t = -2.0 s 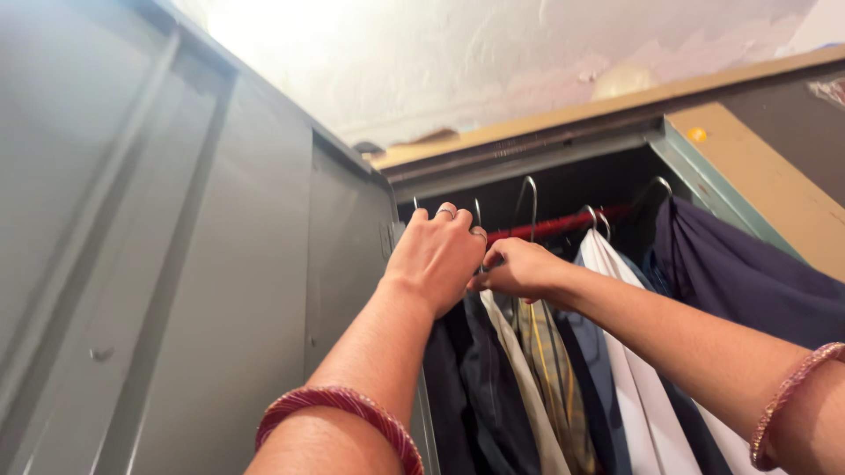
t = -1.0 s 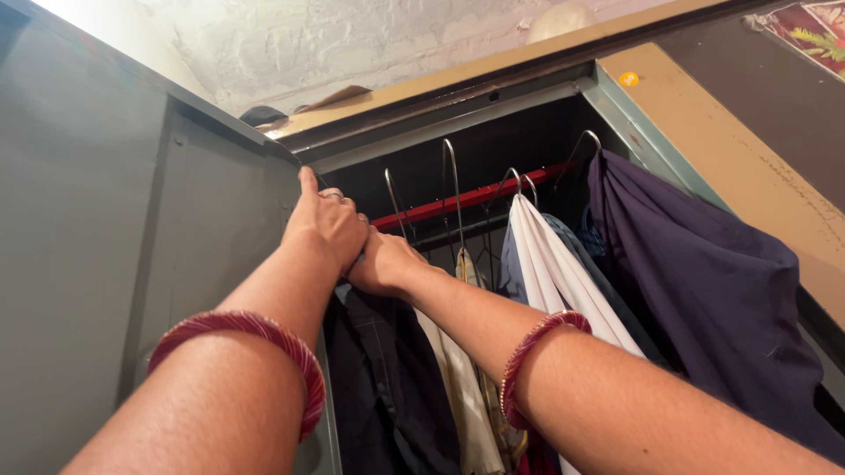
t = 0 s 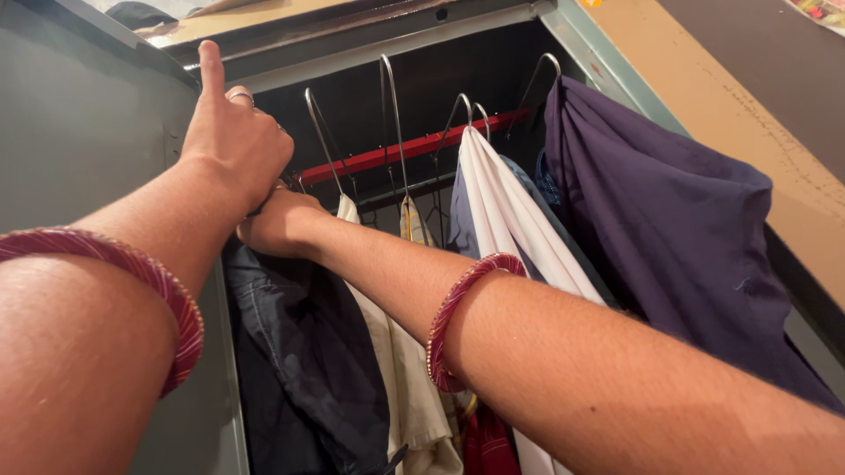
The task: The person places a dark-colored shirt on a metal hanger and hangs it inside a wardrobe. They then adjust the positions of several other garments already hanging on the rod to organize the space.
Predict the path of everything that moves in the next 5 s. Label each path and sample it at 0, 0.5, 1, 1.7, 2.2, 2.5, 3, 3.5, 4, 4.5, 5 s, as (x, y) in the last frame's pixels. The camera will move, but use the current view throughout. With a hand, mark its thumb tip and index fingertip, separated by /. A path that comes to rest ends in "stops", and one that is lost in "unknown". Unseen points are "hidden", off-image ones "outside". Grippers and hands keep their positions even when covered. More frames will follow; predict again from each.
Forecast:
dark navy shirt on hanger: (310, 356) (318, 348) (316, 333) (108, 130) stops
cream shirt on hanger: (409, 376) (409, 376) (409, 376) (339, 283) (332, 280) (344, 287) (356, 283) (345, 290) (351, 308) stops
yellow-grey plaid shirt on hanger: (416, 237) (416, 237) (416, 237) (416, 237) (416, 237) (416, 237) (416, 237) (416, 237) (404, 297) (414, 274) (414, 267)
left hand: (257, 174)/(248, 162) (258, 149)/(255, 111) (281, 167)/(285, 123) (304, 100)/(258, 9) (311, 87)/(301, 81) (302, 97)/(292, 88) (256, 96)/(260, 98) (262, 109)/(263, 98) (294, 108)/(254, 48) (358, 93)/(353, 62) (380, 112)/(378, 106)
right hand: (236, 222)/(253, 187) (246, 209)/(265, 167) (273, 220)/(286, 186) (330, 136)/(328, 89) (288, 148)/(302, 125) (275, 150)/(297, 147) (276, 156)/(284, 156) (277, 166)/(287, 153) (307, 139)/(318, 113) (367, 85)/(372, 42) (355, 48)/(384, 67)

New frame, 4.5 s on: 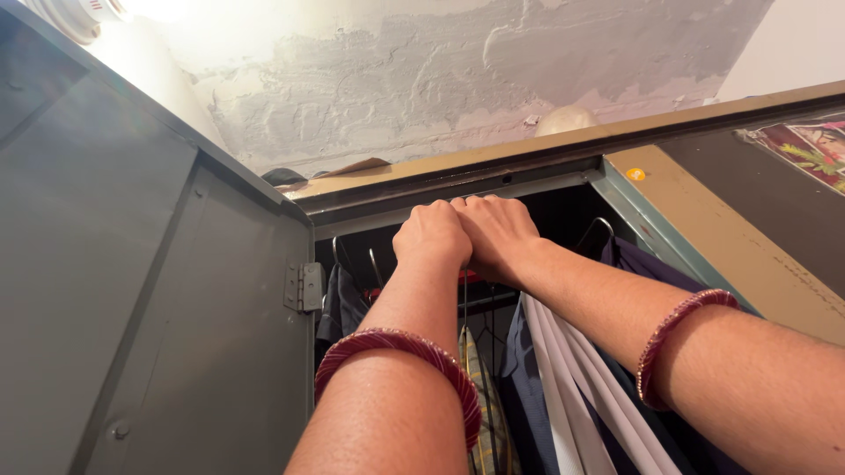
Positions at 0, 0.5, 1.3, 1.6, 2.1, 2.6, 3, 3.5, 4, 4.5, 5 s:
yellow-grey plaid shirt on hanger: (485, 402) (485, 394) (478, 406) (473, 409) (477, 426) (496, 458) (447, 368) (441, 385) (440, 379) (444, 381) (448, 402)
white and blue track pants on hanger: (568, 389) (568, 389) (568, 389) (568, 389) (568, 389) (568, 389) (600, 413) (613, 442) (604, 447) (604, 439) (602, 453)
left hand: (452, 256)/(447, 231) (465, 267)/(461, 260) (445, 283)/(449, 271) (431, 287)/(433, 271) (446, 288)/(424, 279) (479, 357)/(479, 349) (504, 416)/(499, 398) outside/(465, 459) outside/(472, 453) outside/(465, 447) outside/(498, 469)
right hand: (460, 251)/(465, 223) (449, 220)/(467, 231) (444, 219)/(454, 235) (425, 219)/(435, 236) (419, 224)/(437, 253) (503, 325)/(493, 313) (534, 434)/(520, 408) (552, 460)/(517, 437) outside outside outside

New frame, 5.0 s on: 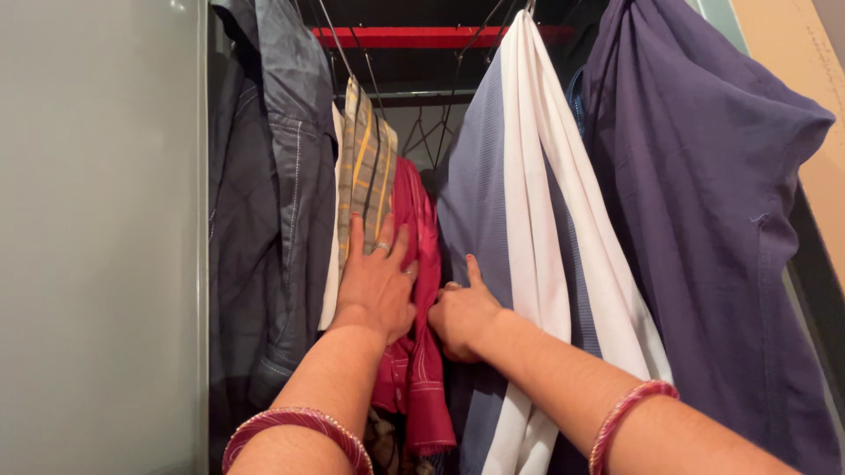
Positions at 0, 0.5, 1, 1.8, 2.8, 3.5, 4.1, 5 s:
yellow-grey plaid shirt on hanger: (366, 178) (359, 174) (365, 170) (331, 158) stops
white and blue track pants on hanger: (528, 237) (530, 237) (536, 236) (518, 229) (531, 121) (506, 125) (431, 113) (415, 162)
left hand: (409, 306)/(413, 260) (418, 327)/(402, 279) (408, 305)/(405, 282) (389, 148)/(391, 132) outside outside (355, 14)/outside (325, 15)/outside
right hand: (457, 345)/(452, 325) (464, 327)/(449, 285) (452, 308)/(448, 277) (477, 67)/outside (504, 2)/(509, 1) (494, 13)/(487, 13) (408, 5)/outside (356, 5)/(372, 3)

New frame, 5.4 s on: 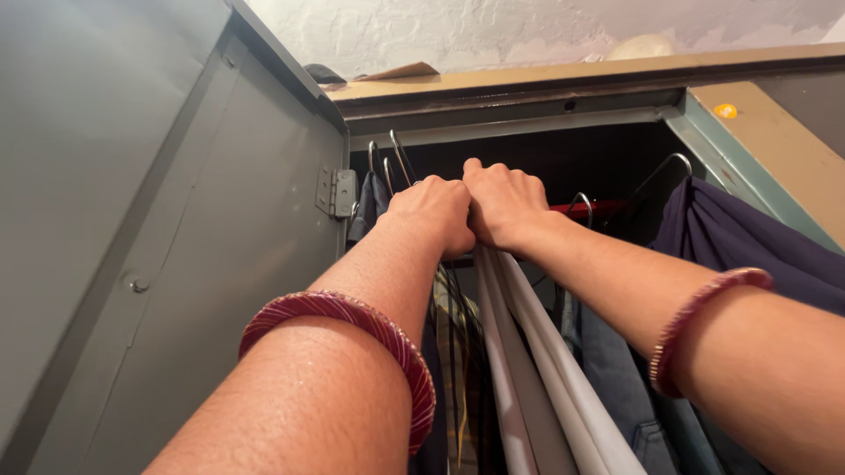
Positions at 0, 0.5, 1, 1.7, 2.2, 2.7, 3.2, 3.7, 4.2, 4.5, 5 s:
white and blue track pants on hanger: (535, 369) (546, 396) (589, 412) (600, 448) outside (577, 452) (535, 448) (498, 419) (491, 426) (491, 433) (490, 436)
left hand: (458, 239)/(454, 221) (477, 269)/(475, 249) (559, 355)/(496, 292) outside/(494, 392) outside outside outside outside outside outside outside
right hand: (471, 209)/(481, 185) (503, 244)/(506, 223) (541, 291)/(573, 294) outside outside outside outside outside outside outside outside

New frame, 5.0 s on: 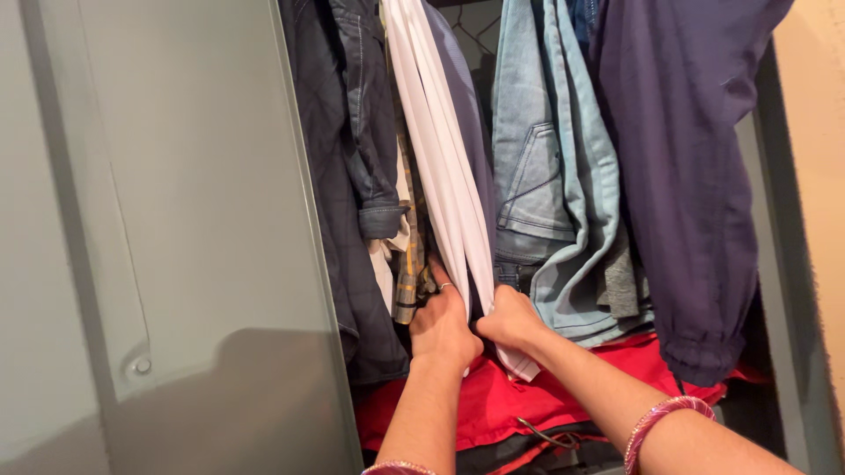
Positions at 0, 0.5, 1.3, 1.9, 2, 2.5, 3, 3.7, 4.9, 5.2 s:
white and blue track pants on hanger: (446, 165) (446, 157) (447, 172) (428, 89) (421, 80) (440, 56) (597, 45) stops
light blue jeans on hanger: (554, 165) (554, 165) (554, 165) (564, 173) (557, 172) (562, 154) (557, 134) (547, 115) (577, 131) (597, 143)
left hand: (471, 341)/(423, 260) (481, 337)/(457, 291) (463, 292)/(466, 277) (482, 198)/(490, 132) (488, 189)/(496, 121) (495, 118)/(503, 71) (512, 8)/outside outside (537, 74)/(539, 56) (575, 107)/(581, 83)
right hand: (480, 320)/(486, 298) (481, 297)/(487, 266) (478, 262)/(489, 266) (530, 170)/(560, 117) (532, 170)/(558, 114) (554, 120)/(549, 78) (600, 5)/outside (581, 18)/(560, 1) (585, 48)/(605, 45) (622, 92)/(623, 68)

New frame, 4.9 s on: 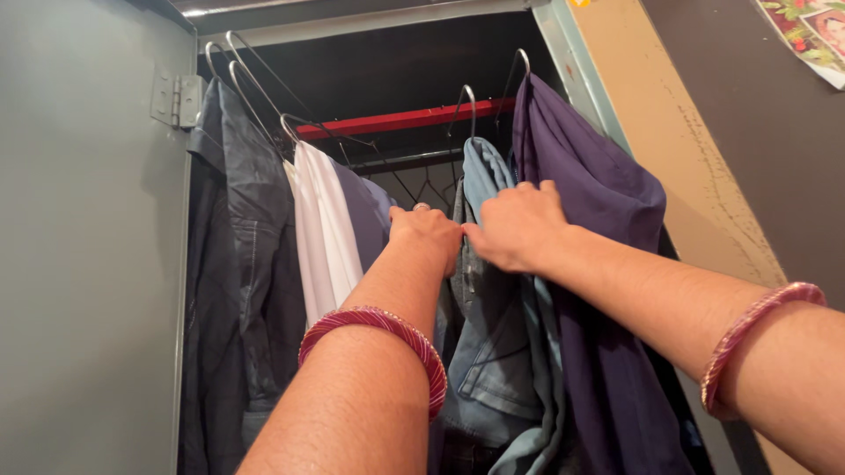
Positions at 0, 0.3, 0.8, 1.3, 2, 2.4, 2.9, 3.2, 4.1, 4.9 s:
white and blue track pants on hanger: (337, 251) (337, 251) (337, 251) (337, 251) (337, 251) (366, 303) (369, 292) (360, 292) (366, 304) (349, 267)
light blue jeans on hanger: (502, 317) (532, 327) (534, 317) (524, 272) (526, 277) (529, 275) (533, 278) (529, 283) (527, 290) (514, 263)
left hand: (440, 264)/(444, 245) (488, 296)/(493, 268) (520, 332)/(507, 297) (558, 332)/(551, 383) (510, 415)/(477, 372) (512, 411)/(469, 379) (510, 412)/(471, 384) (518, 422)/(471, 364) (507, 418)/(461, 384) (413, 283)/(416, 260)
right hand: (478, 241)/(502, 235) (533, 280)/(530, 253) (537, 294)/(536, 268) (547, 269)/(545, 260) (541, 392)/(534, 350) (567, 378)/(546, 350) (546, 413)/(527, 348) (571, 394)/(551, 358) (543, 412)/(524, 353) (476, 260)/(469, 245)

